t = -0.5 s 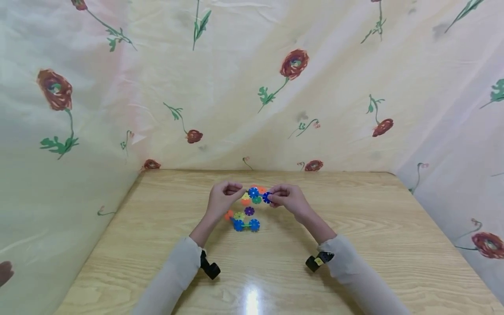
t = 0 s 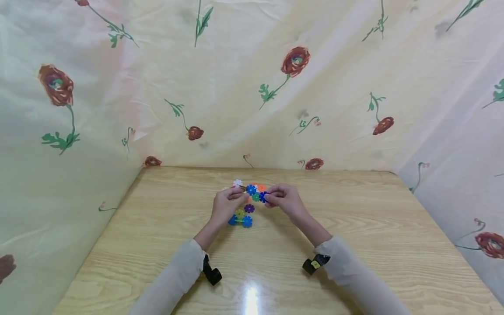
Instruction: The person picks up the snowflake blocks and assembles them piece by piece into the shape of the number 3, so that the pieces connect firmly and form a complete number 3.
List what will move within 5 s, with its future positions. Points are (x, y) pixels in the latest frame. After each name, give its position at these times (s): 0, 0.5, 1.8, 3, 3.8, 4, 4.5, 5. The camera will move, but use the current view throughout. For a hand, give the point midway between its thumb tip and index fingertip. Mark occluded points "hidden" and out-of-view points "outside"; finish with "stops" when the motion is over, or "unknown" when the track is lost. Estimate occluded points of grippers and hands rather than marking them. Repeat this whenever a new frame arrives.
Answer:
multicolored snowflake block chain: (231, 194) (224, 182) (229, 167) (231, 171) stops
blue snowflake block: (257, 193) (251, 200) (245, 194) stops
dark blue snowflake block: (264, 197) (255, 205) (246, 202) stops
right hand: (274, 195) (266, 205) (267, 200) (265, 201) (264, 199) (265, 200) (267, 201) (269, 197)

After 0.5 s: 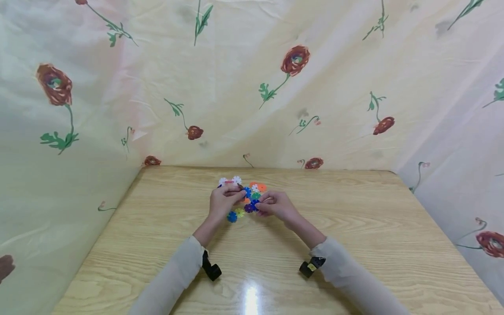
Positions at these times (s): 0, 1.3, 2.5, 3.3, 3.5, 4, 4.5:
multicolored snowflake block chain: (224, 182) (229, 167) (231, 171) stops

